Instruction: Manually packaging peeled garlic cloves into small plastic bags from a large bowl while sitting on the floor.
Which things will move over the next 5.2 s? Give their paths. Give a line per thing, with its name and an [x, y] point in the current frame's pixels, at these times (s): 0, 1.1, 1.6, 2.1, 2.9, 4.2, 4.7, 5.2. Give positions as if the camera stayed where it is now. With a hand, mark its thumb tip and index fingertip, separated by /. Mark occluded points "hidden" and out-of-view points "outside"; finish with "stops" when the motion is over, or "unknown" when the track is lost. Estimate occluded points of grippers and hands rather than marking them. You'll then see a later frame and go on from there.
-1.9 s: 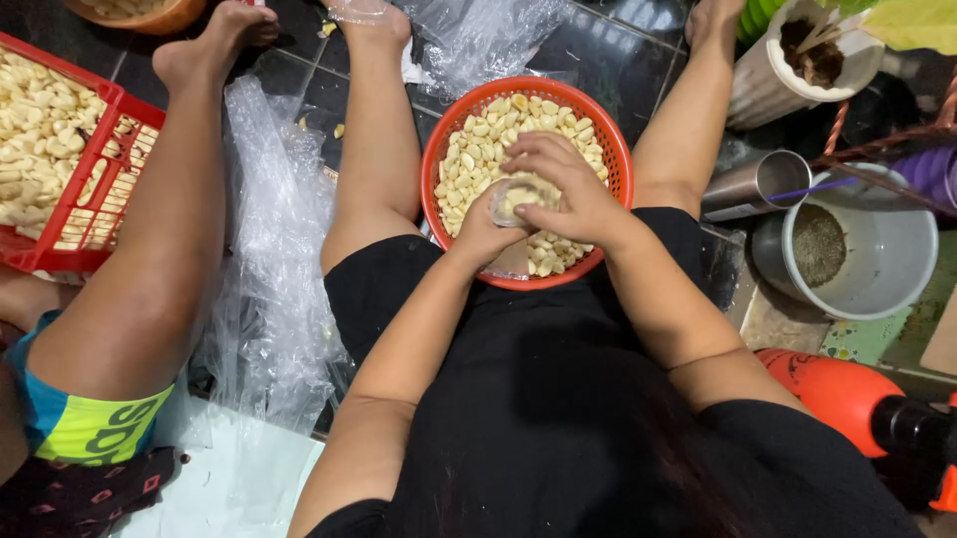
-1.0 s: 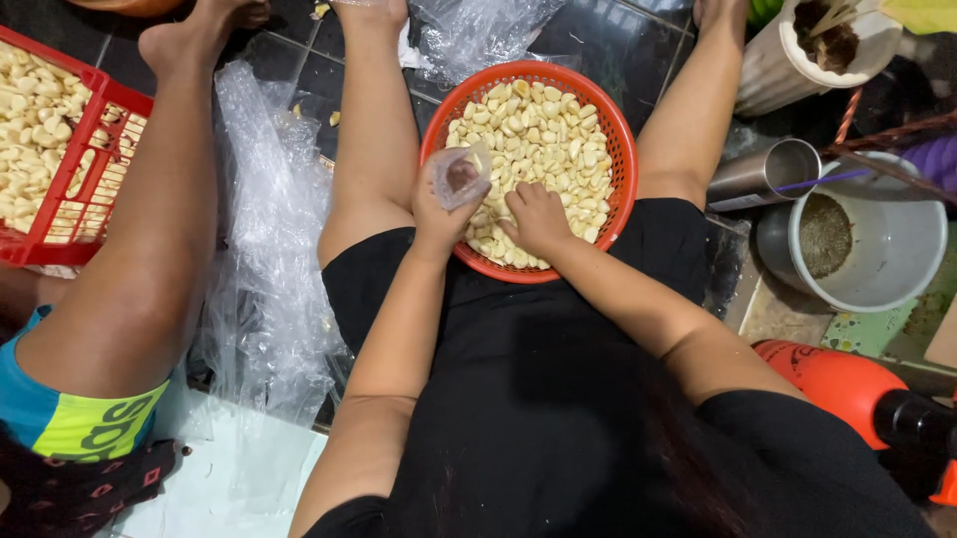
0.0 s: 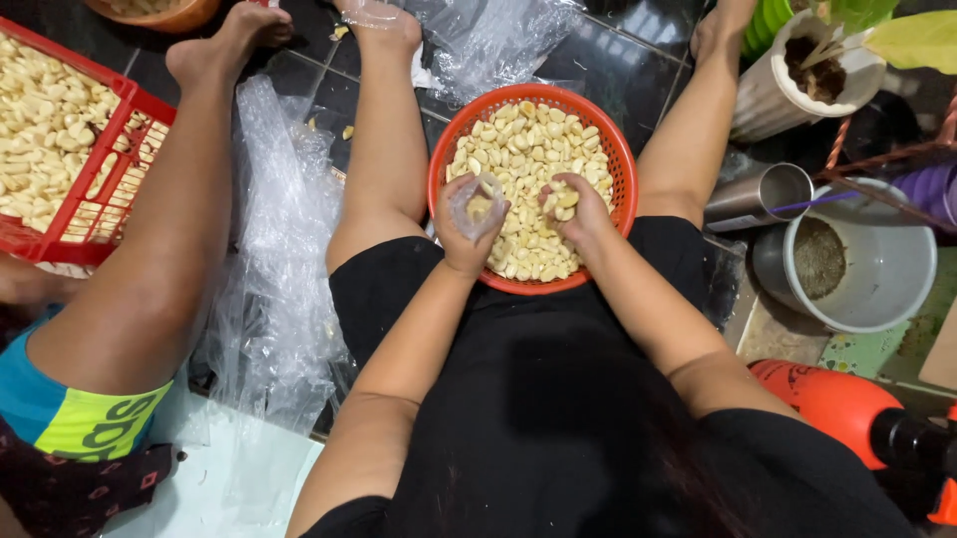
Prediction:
small clear plastic bag: [477, 206] [511, 200] [506, 201] [502, 200] [492, 192] stops
handful of peeled garlic cloves: [562, 199] [529, 182] [518, 198] [513, 199] [496, 185] hidden hidden hidden
left hand: [511, 204]/[471, 176] [533, 206]/[500, 166] [531, 204]/[501, 168] [531, 203]/[498, 169] [517, 200]/[482, 163] [521, 200]/[481, 163] stops
right hand: [566, 173]/[557, 176] [542, 147]/[539, 142] [529, 157]/[526, 154] [521, 161]/[515, 160] [516, 203]/[507, 195] [544, 225]/[542, 219] [498, 201]/[496, 181] [506, 169]/[498, 152]

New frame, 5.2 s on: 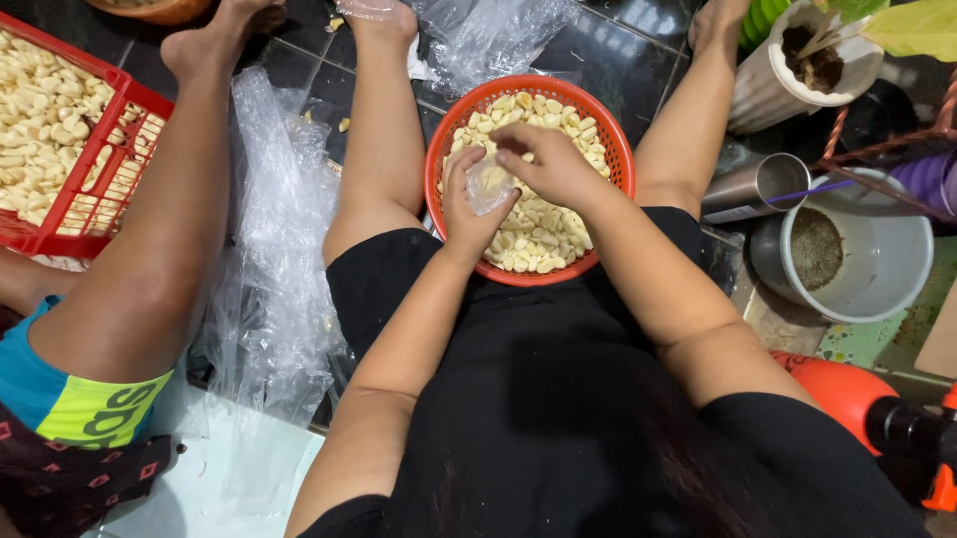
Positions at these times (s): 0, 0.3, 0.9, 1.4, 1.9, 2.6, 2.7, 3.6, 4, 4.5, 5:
small clear plastic bag: [487, 185] [483, 184] [497, 154] [520, 137] [522, 139] [517, 155] [513, 151] [512, 182] [500, 195] [528, 205] [483, 157]
left hand: [522, 190]/[484, 153] [498, 183]/[475, 151] [494, 116]/[481, 104] [491, 97]/[503, 77] [494, 108]/[491, 99] [513, 96]/[485, 32] [511, 156]/[464, 49] [514, 194]/[531, 184] [513, 202]/[508, 205] [546, 218]/[538, 216] [488, 99]/[487, 107]
right hand: [502, 158]/[494, 141] [501, 152]/[492, 135] [531, 116]/[521, 104] [548, 92]/[551, 83] [563, 99]/[567, 88] [519, 126]/[503, 126] [515, 130]/[495, 129] [526, 163]/[492, 151] [572, 152]/[579, 149] [640, 116]/[627, 113] [481, 169]/[468, 172]

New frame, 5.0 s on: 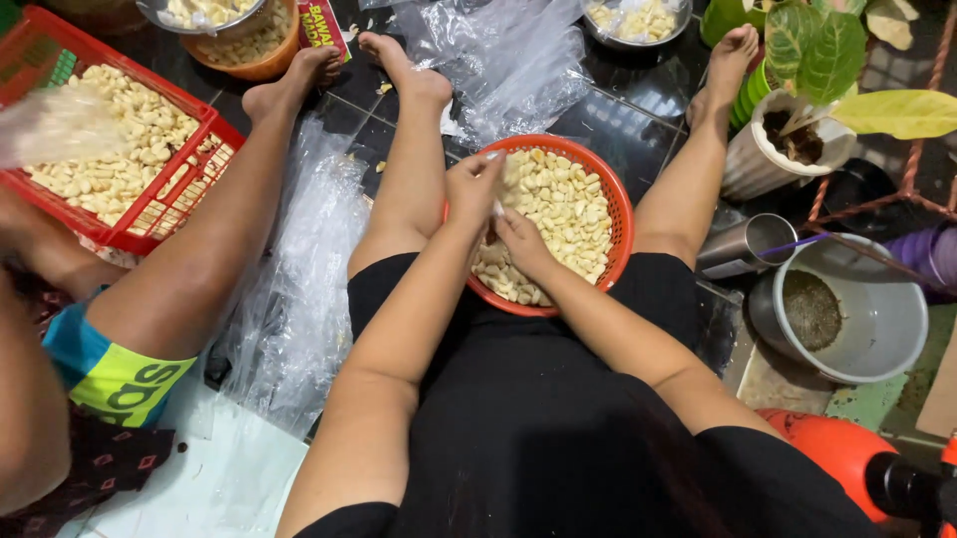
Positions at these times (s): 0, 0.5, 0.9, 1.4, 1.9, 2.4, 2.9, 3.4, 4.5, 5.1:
small clear plastic bag: [498, 209] [526, 211] [548, 249] [539, 234] [541, 261] [541, 235] [553, 229] [554, 227] [531, 264] [582, 179]
left hand: [505, 161]/[504, 168] [527, 201]/[529, 198] [535, 258]/[546, 234] [551, 266]/[543, 234] [535, 301]/[525, 260] [545, 293]/[542, 234] [562, 308]/[559, 223] [539, 302]/[558, 216] [550, 288]/[545, 241] [484, 216]/[486, 216]
right hand: [495, 219]/[484, 221] [543, 193]/[549, 195] [554, 219]/[554, 210] [543, 201]/[551, 185] [539, 245]/[552, 246] [543, 225]/[546, 229] [559, 216]/[559, 218] [555, 237]/[554, 181] [510, 276]/[518, 211] [596, 162]/[593, 157]

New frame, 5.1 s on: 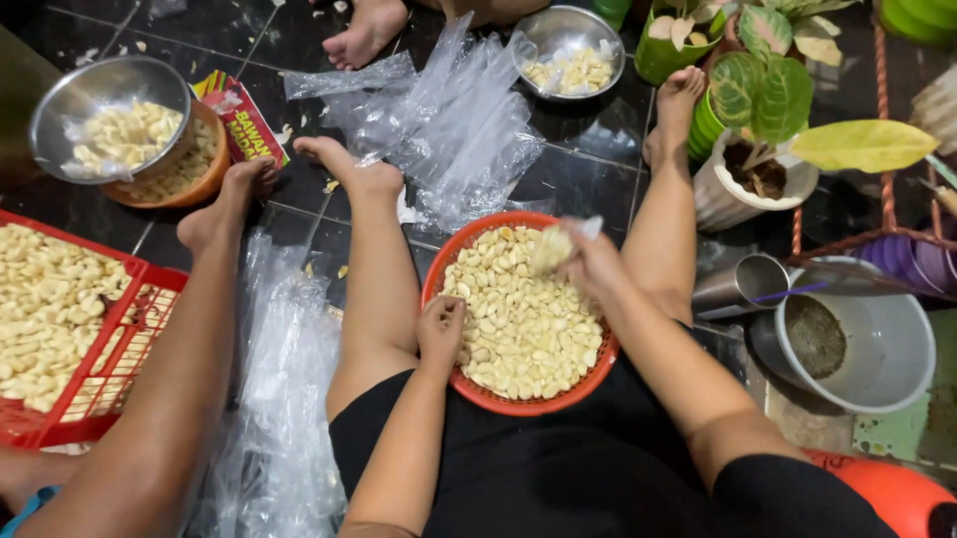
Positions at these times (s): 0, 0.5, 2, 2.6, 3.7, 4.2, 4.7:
small clear plastic bag: [558, 247] [576, 70] hidden hidden hidden hidden hidden
small clear plastic bag: hidden hidden [512, 313] [478, 330] [475, 324] [478, 353] [475, 381]
left hand: [464, 307]/[465, 306] [458, 309]/[458, 304] [502, 358]/[498, 363] [522, 378]/[518, 366] [494, 350]/[490, 350] [514, 362]/[502, 343] [504, 374]/[476, 364]
right hand: [568, 229]/[564, 221] [572, 80]/[567, 81] [534, 398]/[546, 327] [536, 332]/[534, 324] [527, 376]/[505, 357] [519, 396]/[493, 387] [530, 338]/[542, 306]

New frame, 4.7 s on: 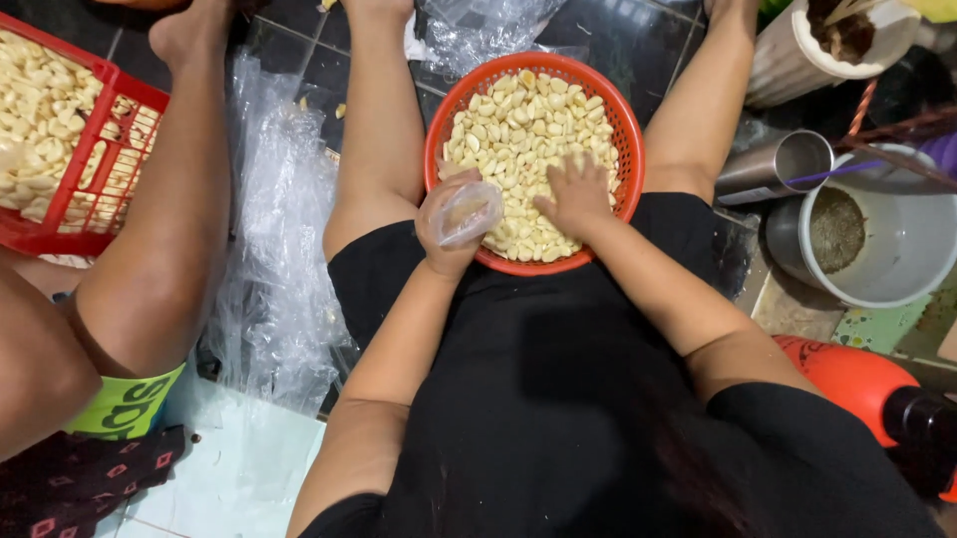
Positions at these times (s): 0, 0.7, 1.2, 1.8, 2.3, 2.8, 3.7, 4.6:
small clear plastic bag: [467, 215] [477, 220] [484, 206] [519, 188] [541, 187] [539, 194] [511, 196] [496, 192]
handful of peeled garlic cloves: hidden hidden hidden [583, 163] [570, 138] [544, 171] [516, 178] hidden
left hand: [496, 210]/[469, 200] [510, 212]/[472, 207] [516, 213]/[490, 185] [535, 205]/[523, 176] [555, 214]/[547, 180] [558, 220]/[549, 181] [538, 200]/[520, 161] [520, 212]/[480, 133]
right hand: [533, 199]/[550, 169] [524, 242]/[533, 208] [527, 239]/[537, 215] [584, 134]/[581, 130] [583, 109]/[562, 101] [571, 117]/[554, 104] [525, 201]/[516, 168] [527, 211]/[519, 175]

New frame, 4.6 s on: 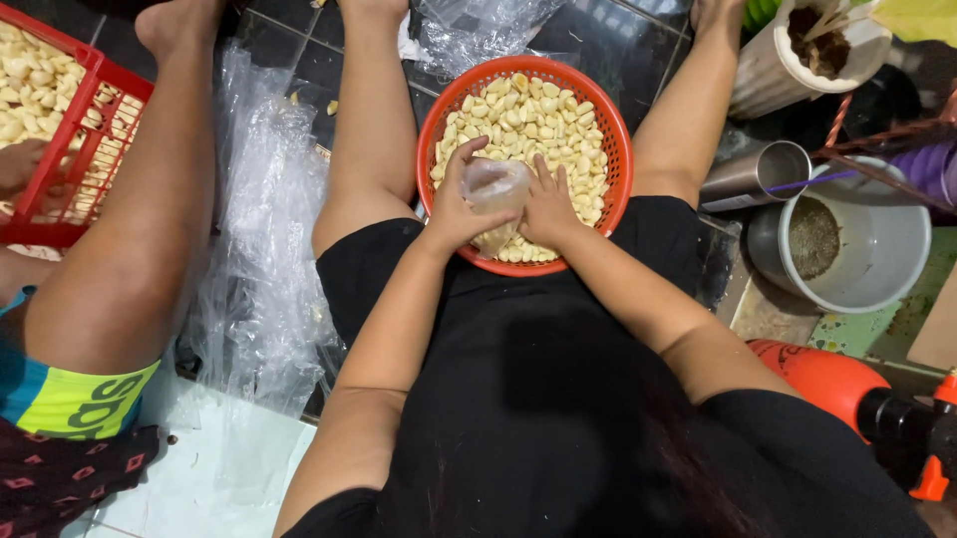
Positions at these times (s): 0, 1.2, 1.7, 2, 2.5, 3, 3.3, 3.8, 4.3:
small clear plastic bag: [495, 199] [495, 182] [494, 187] [500, 185] [524, 182] [516, 184] [516, 181] [508, 181] [502, 183]
handful of peeled garlic cloves: hidden hidden hidden [555, 203] [578, 123] [547, 158] hidden hidden hidden
left hand: [519, 219]/[482, 139] [480, 192]/[494, 152] [475, 173]/[491, 148] [486, 179]/[499, 151] [511, 186]/[525, 151] [506, 187]/[516, 151] [504, 187]/[513, 153] [497, 181]/[505, 144] [488, 181]/[500, 144]
right hand: [522, 218]/[514, 182] [520, 226]/[520, 213] [512, 234]/[519, 219] [544, 173]/[541, 173] [612, 88]/[591, 87] [591, 110]/[564, 128] [613, 120]/[554, 128] [579, 105]/[574, 110] [525, 255]/[538, 199]

